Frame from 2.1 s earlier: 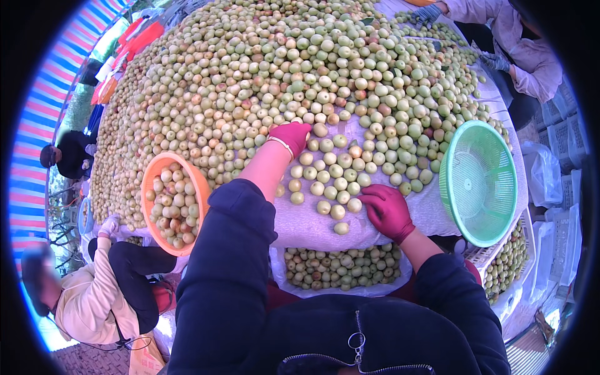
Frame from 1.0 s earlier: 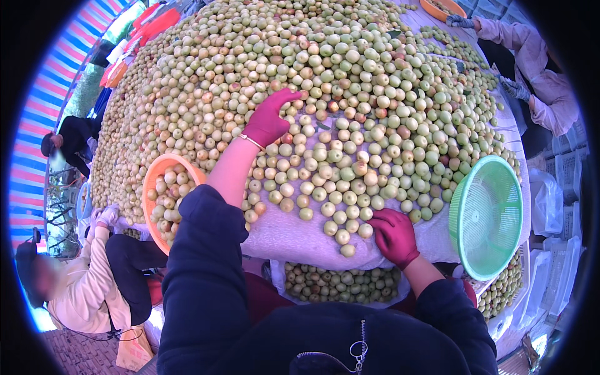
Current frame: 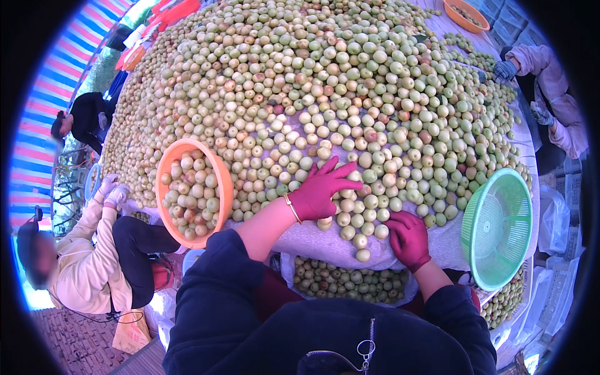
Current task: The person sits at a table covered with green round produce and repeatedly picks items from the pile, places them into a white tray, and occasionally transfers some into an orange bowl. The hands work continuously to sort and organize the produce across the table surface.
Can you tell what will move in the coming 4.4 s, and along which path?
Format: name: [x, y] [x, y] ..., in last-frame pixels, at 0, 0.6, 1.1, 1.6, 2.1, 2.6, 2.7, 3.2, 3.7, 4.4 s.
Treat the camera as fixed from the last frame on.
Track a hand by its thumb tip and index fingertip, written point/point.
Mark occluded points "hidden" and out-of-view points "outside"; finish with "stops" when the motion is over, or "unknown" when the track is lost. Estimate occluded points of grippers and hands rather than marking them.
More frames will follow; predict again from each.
pale yellow plum: hidden hidden [300, 129] [314, 150] hidden hidden hidden hidden hidden hidden
dark red plum: [278, 110] [278, 110] [278, 110] [278, 110] [278, 110] hidden hidden hidden hidden [303, 275]
green leaf: [281, 102] [281, 102] [281, 102] [281, 102] [281, 102] [281, 102] [281, 102] hidden hidden [322, 256]
left hand: [329, 207]/[358, 186] [287, 102]/[286, 97] [301, 138]/[301, 121] [325, 162]/[326, 139] [178, 149]/[174, 143] [287, 121]/[283, 111] [290, 126]/[284, 119] [283, 104]/[278, 94] [286, 120]/[286, 109] [302, 213]/[329, 210]

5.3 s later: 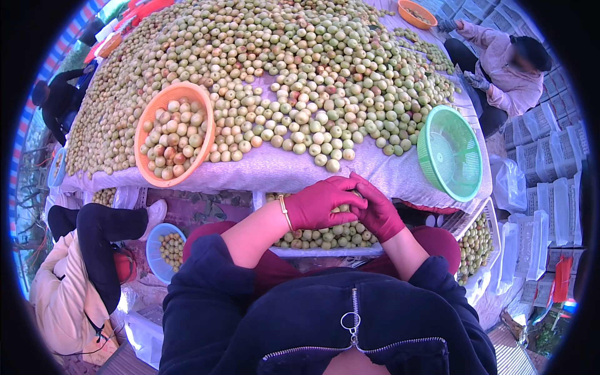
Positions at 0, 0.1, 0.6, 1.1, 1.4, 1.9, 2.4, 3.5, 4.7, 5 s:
small green plum: [344, 207] [378, 194] [502, 224] hidden hidden hidden hidden hidden hidden hidden
pale green plum: hidden hidden hidden hidden [304, 121] [288, 124] [261, 122] hidden hidden hidden
left hand: [352, 221]/[364, 207] [352, 210]/[364, 192] [322, 198]/[328, 183] [308, 191]/[309, 181] [301, 183]/[301, 174] [293, 128]/[291, 114] [255, 113]/[270, 112] [297, 141]/[290, 114] [294, 99]/[294, 83] [274, 102]/[271, 85]
right hand: [362, 184]/[349, 173] [385, 185]/[375, 174] [497, 221]/[505, 208] [314, 128]/[314, 103] [302, 125]/[295, 116] [300, 115]/[293, 116] [373, 136]/[368, 134] [365, 156]/[362, 139] [366, 159]/[359, 142] [366, 159]/[359, 142]

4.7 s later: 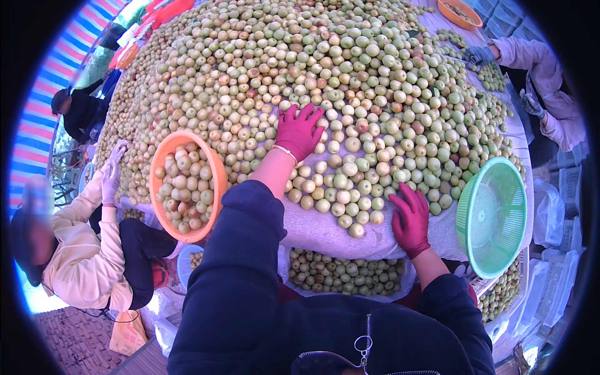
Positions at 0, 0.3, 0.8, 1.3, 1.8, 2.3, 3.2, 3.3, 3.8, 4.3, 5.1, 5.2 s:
yellowish plum: hidden hidden [351, 144] [346, 140] [312, 119] [310, 128] hidden hidden hidden hidden hidden hidden
left hand: [320, 131]/[319, 111] [297, 135]/[293, 114] [300, 136]/[299, 121] [352, 145]/[348, 138] [316, 121]/[310, 115] [313, 131]/[311, 123] [353, 256]/[359, 241] [360, 271]/[371, 252] [342, 276]/[350, 254] [339, 259]/[346, 245] [313, 247]/[316, 240] [313, 247]/[315, 241]
right hand: [398, 213]/[392, 196] [398, 213]/[391, 196] [397, 213]/[391, 197] [397, 212]/[391, 197] [395, 213]/[389, 198] [392, 212]/[386, 200] [343, 269]/[338, 250] [351, 272]/[346, 254] [507, 290]/[509, 287] [426, 238]/[420, 220] [289, 163]/[282, 155] [313, 155]/[308, 145]

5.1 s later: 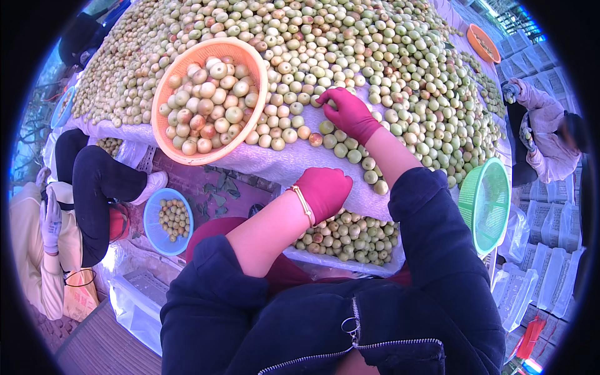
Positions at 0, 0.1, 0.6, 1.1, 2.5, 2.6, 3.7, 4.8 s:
pair of green plums: hidden hidden hidden hidden [401, 121] [420, 132] hidden hidden
right hand: [325, 109]/[319, 99] [355, 107]/[350, 97] [398, 143]/[392, 133] [359, 163]/[352, 154] [382, 127]/[386, 111] [405, 140]/[409, 124] [375, 127]/[373, 110] [357, 138]/[343, 114]

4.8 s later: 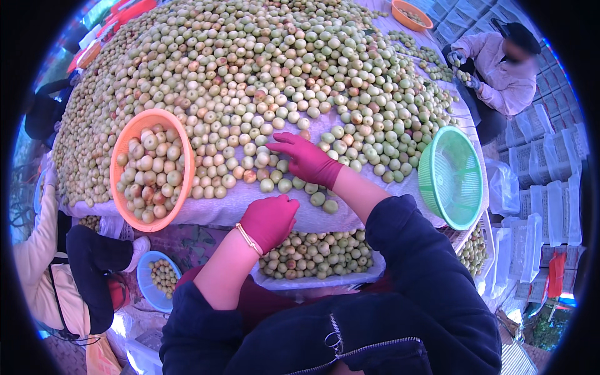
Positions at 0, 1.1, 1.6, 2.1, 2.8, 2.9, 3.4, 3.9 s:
handful of green plums: hidden [325, 155] [384, 154] hidden hidden hidden hidden hidden
left hand: [292, 222]/[293, 209] [287, 218]/[287, 208] [273, 193]/[282, 168] [300, 196]/[309, 184] [306, 211]/[307, 200] [304, 206]/[309, 194] [266, 178]/[263, 157] [296, 200]/[301, 175]
right hand: [297, 160]/[275, 142] [323, 160]/[316, 152] [386, 143]/[372, 141] [489, 251]/[492, 244] [307, 181]/[302, 176] [311, 175]/[307, 169] [486, 237]/[487, 228] [357, 205]/[355, 177]

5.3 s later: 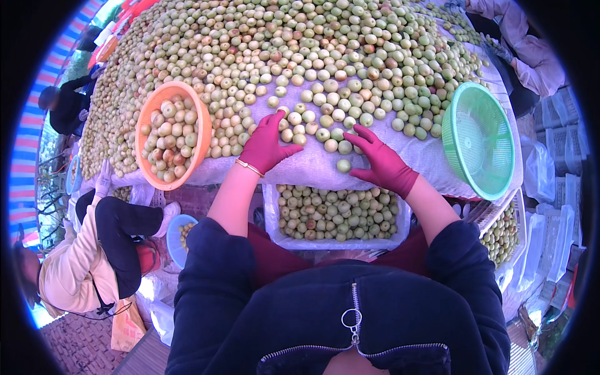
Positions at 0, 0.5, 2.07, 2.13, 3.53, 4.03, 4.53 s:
two small green plums: hidden hidden hidden hidden hidden [314, 197] [426, 242]
left hand: [300, 149]/[287, 112] [304, 123]/[300, 113] [290, 141]/[292, 117] [293, 141]/[296, 118] [299, 202]/[297, 193] [314, 198]/[316, 187] [372, 211]/[378, 182]
right hand: [353, 174]/[345, 137] [353, 169]/[346, 135] [368, 211]/[361, 201] [369, 210]/[364, 203] [421, 231]/[417, 221] [402, 241]/[398, 228] [444, 226]/[420, 224]

